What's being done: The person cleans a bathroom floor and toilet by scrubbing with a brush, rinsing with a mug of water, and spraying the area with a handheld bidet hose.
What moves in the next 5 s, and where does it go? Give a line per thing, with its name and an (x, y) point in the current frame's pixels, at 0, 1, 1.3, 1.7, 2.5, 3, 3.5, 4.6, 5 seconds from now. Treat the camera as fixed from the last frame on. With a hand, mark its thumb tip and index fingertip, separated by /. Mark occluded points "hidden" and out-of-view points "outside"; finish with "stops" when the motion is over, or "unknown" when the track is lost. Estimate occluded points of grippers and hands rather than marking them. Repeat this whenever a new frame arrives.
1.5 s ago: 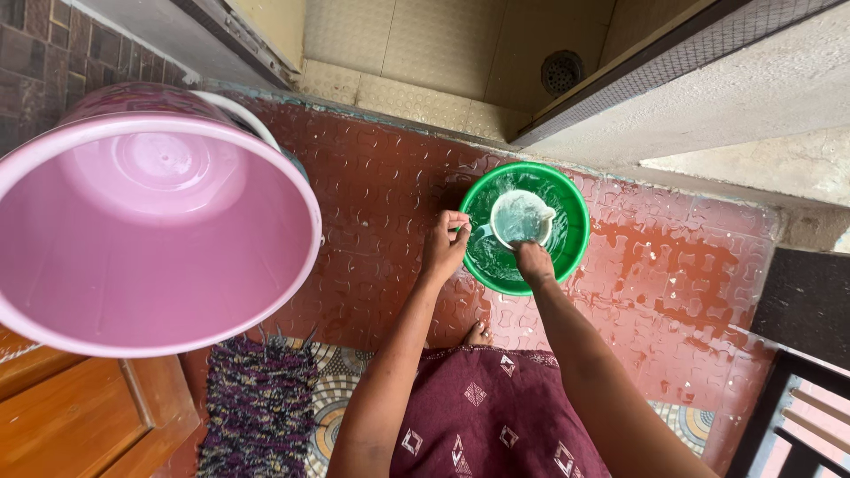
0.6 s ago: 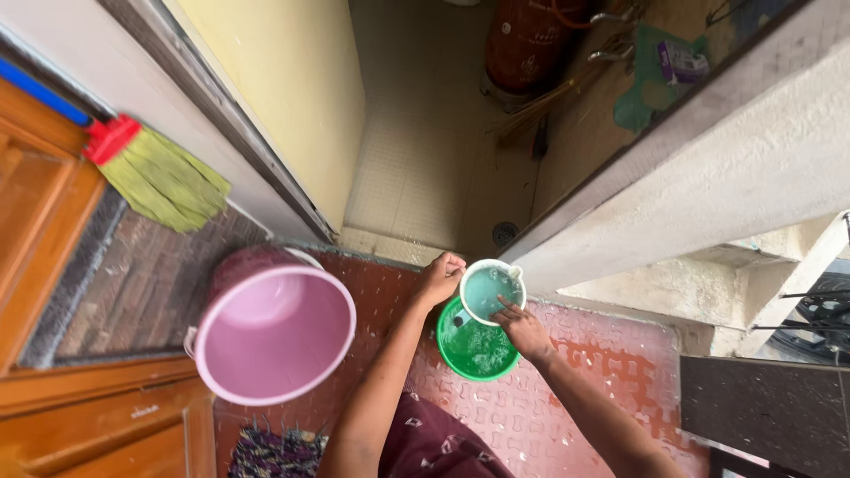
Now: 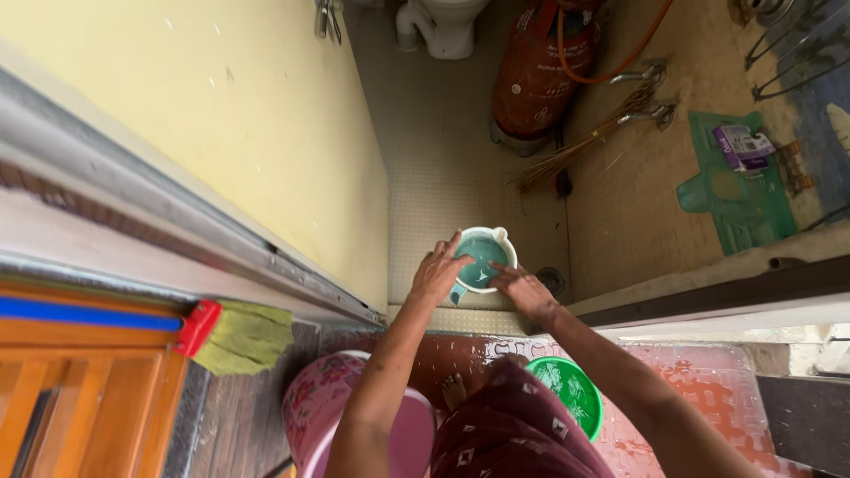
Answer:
teal plastic mug with white rim: (482, 260) (498, 84) (491, 25) outside outside outside outside outside outside
left hand: (452, 267)/(469, 259) (475, 101)/(480, 101) (469, 39)/(477, 39) outside outside outside (452, 2)/(447, 14) outside outside
right hand: (507, 290)/(491, 284) (521, 93)/(511, 82) (502, 40)/(503, 31) outside outside outside outside outside outside

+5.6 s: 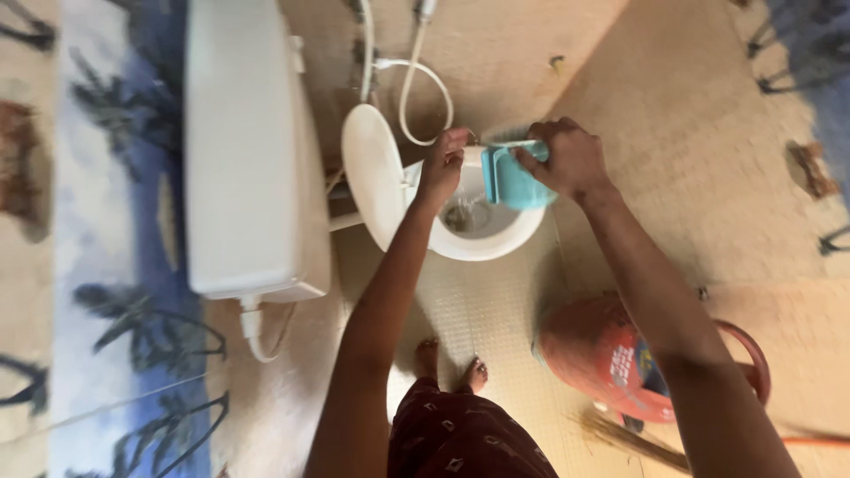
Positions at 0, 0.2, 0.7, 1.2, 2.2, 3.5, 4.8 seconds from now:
teal plastic mug with white rim: (518, 175) (434, 77) (213, 144) stops
white handheld bidet sprayer: hidden hidden outside outside (559, 16) (590, 88) (596, 246)
left hand: (457, 156)/(465, 138) (398, 152)/(390, 131) (398, 151)/(370, 127) (396, 113)/(395, 100) (390, 73)/(387, 71) (482, 127)/(482, 122) (421, 251)/(423, 245)
right hand: (517, 160)/(531, 142) (444, 109)/(457, 96) (266, 178)/(238, 112) (425, 14)/(454, 9) (592, 9)/(567, 15) (613, 77)/(587, 93) (587, 200)/(570, 223)

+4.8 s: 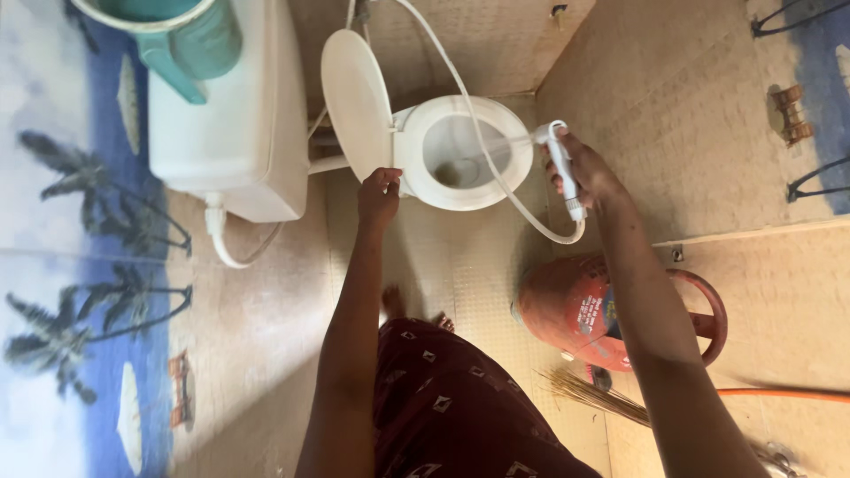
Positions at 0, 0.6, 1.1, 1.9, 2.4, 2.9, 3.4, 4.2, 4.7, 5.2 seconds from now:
white handheld bidet sprayer: (560, 165) (491, 199) (512, 219) (548, 180) (581, 166) (612, 124) (579, 78) (576, 49) (517, 4) outside
left hand: (396, 178)/(399, 173) (374, 204)/(377, 198) (398, 213)/(402, 207) (408, 206)/(414, 199) (450, 186)/(454, 182) (476, 138)/(485, 134) (526, 79)/(533, 68) (575, 49)/(567, 61) outside/(517, 9) outside
right hand: (561, 126)/(543, 153) (472, 159)/(467, 185) (484, 192)/(490, 217) (551, 143)/(533, 165) (600, 130)/(571, 148) (644, 85)/(611, 104) (608, 36)/(581, 58) (586, 37)/(567, 70) (623, 115)/(600, 120) (616, 143)/(596, 143)

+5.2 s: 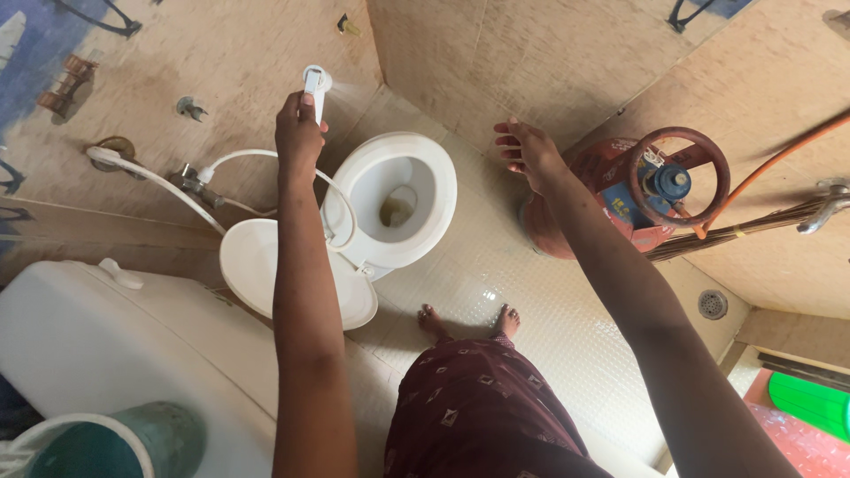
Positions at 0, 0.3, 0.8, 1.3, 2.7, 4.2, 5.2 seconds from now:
white handheld bidet sprayer: (315, 97) (312, 86) (304, 81) (350, 97) (322, 106) (315, 103) (311, 233)
left hand: (306, 95)/(316, 96) (303, 78)/(316, 84) (295, 65)/(311, 75) (347, 78)/(359, 89) (316, 106)/(322, 103) (324, 248)/(316, 229) (366, 339)/(351, 342)
right hand: (514, 120)/(498, 131) (523, 124)/(506, 134) (526, 122)/(508, 134) (535, 119)/(516, 129) (484, 131)/(469, 143) (287, 63)/(306, 115) (284, 250)/(320, 236)

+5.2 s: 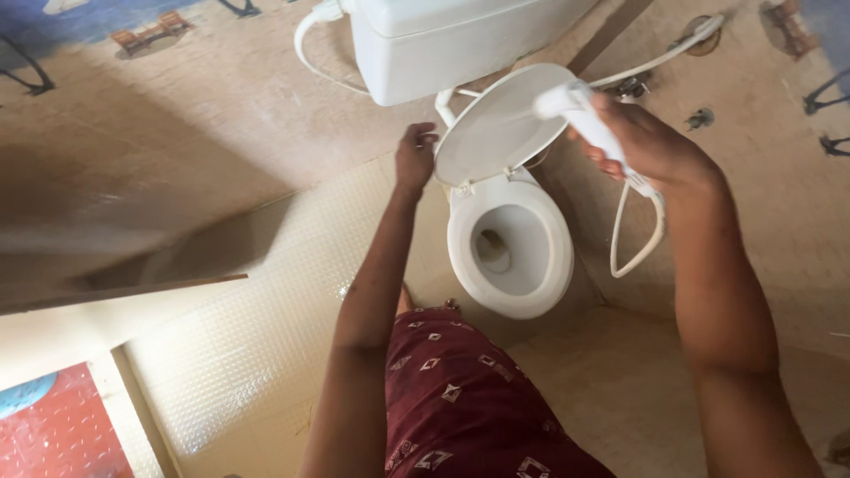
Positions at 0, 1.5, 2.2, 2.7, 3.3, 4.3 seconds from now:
white handheld bidet sprayer: (591, 127) (277, 132) (232, 165) (253, 167) (269, 195) (275, 213)
cream bathroom door: (93, 319) (93, 319) outside outside outside outside
left hand: (426, 141)/(431, 127) (226, 264)/(212, 257) (126, 291)/(77, 284) (177, 352)/(147, 363) (310, 299)/(302, 294) (305, 302)/(301, 293)
right hand: (597, 94)/(577, 136) (263, 101)/(276, 137) (212, 141)/(234, 174) (235, 142)/(251, 174) (259, 170)/(269, 198) (260, 197)/(277, 218)

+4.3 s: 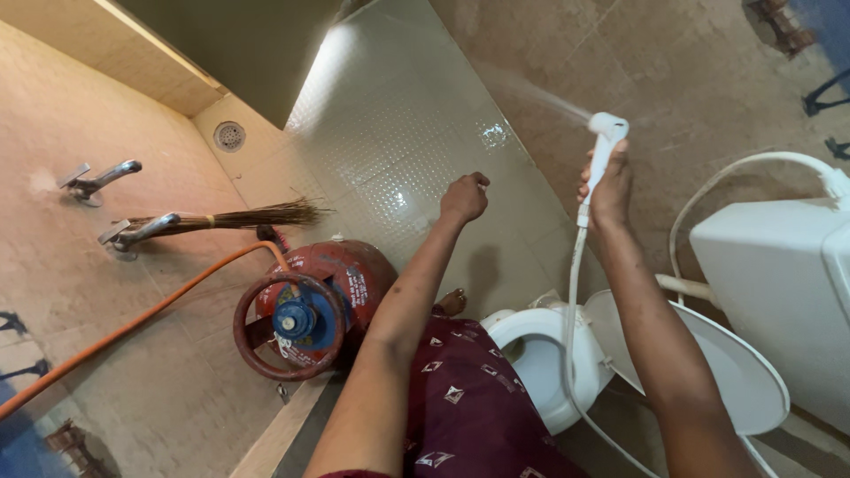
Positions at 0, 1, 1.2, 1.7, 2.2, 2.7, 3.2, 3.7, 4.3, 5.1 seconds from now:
white handheld bidet sprayer: (600, 157) (684, 202) (681, 208) (681, 188) (654, 181) (660, 185) (708, 217) (690, 208) (679, 201) (735, 267)
left hand: (480, 190)/(486, 183) (570, 213)/(578, 208) (572, 220)/(581, 215) (578, 212)/(585, 208) (583, 206)/(590, 201) (594, 215)/(600, 211) (580, 215)/(592, 211) (578, 200)/(587, 199) (585, 212)/(595, 211) (657, 237)/(668, 244)
right hand: (624, 143)/(588, 157) (721, 182)/(679, 193) (713, 188)/(672, 201) (715, 174)/(669, 184) (684, 160)/(640, 177) (692, 163)/(651, 181) (729, 198)/(697, 220) (707, 191)/(679, 216) (699, 184)/(679, 209) (757, 249)/(717, 269)

